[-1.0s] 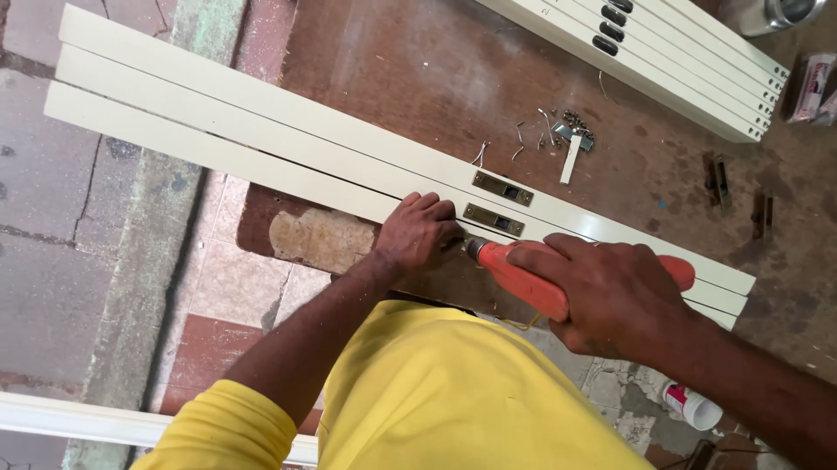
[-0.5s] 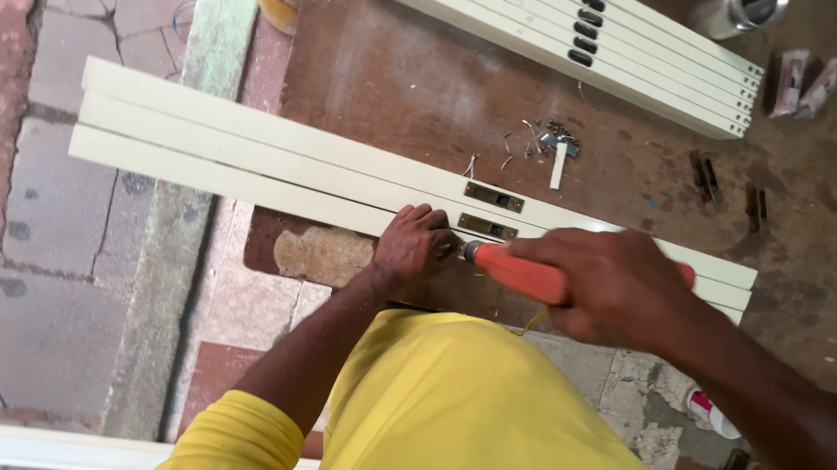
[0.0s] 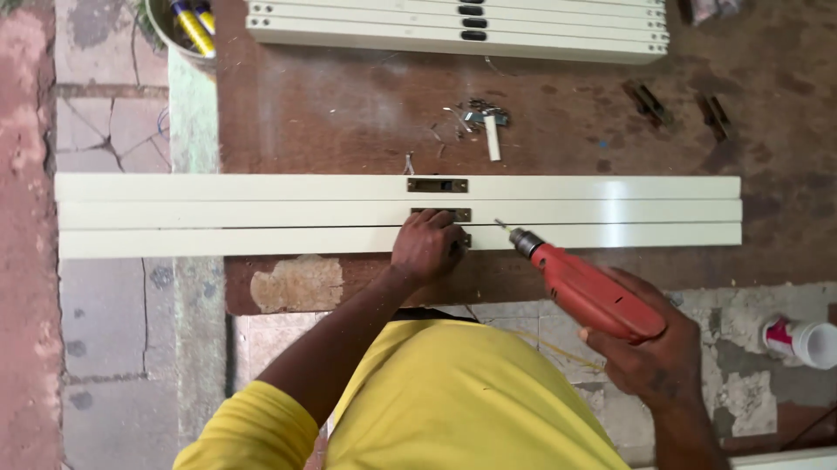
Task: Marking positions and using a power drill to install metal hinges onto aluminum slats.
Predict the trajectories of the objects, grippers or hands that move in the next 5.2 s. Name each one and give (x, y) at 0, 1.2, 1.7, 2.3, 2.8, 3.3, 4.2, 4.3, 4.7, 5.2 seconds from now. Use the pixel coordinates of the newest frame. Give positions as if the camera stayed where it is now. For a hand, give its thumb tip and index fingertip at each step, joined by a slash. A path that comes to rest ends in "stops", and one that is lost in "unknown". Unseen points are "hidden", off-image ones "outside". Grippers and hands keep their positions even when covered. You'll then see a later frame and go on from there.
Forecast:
red power drill: (588, 291) (583, 299) (562, 298) (556, 304) (563, 304) (563, 304) (589, 297) (581, 298) (549, 289) (543, 279)
small metal screw: hidden hidden hidden (443, 225) (451, 220) (454, 221) (483, 219) (481, 229) (466, 250) (466, 246)
left hand: (459, 246)/(455, 237) (438, 237)/(440, 223) (405, 211)/(408, 201) (425, 216)/(427, 207) (429, 220)/(435, 207) (439, 203)/(437, 200) (459, 247)/(455, 237) stops
right hand: (590, 333)/(608, 271) (581, 343)/(601, 281) (568, 341)/(585, 279) (559, 349)/(574, 285) (566, 351)/(582, 285) (565, 350)/(582, 285) (585, 339)/(606, 277) (581, 339)/(600, 277) (556, 330)/(556, 262) (550, 314)/(548, 252)

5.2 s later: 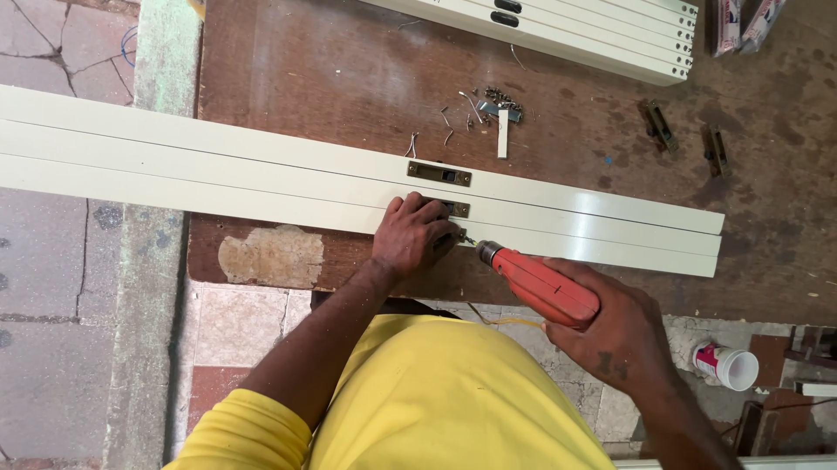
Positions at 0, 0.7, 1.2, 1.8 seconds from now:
red power drill: (541, 287) (514, 269) (514, 254) (647, 293)
left hand: (450, 242)/(450, 230) (454, 245)/(450, 233) (455, 247)/(453, 233) (461, 248)/(467, 214)
right hand: (544, 324)/(551, 260) (533, 307)/(494, 239) (540, 293)/(504, 230) (635, 336)/(655, 275)

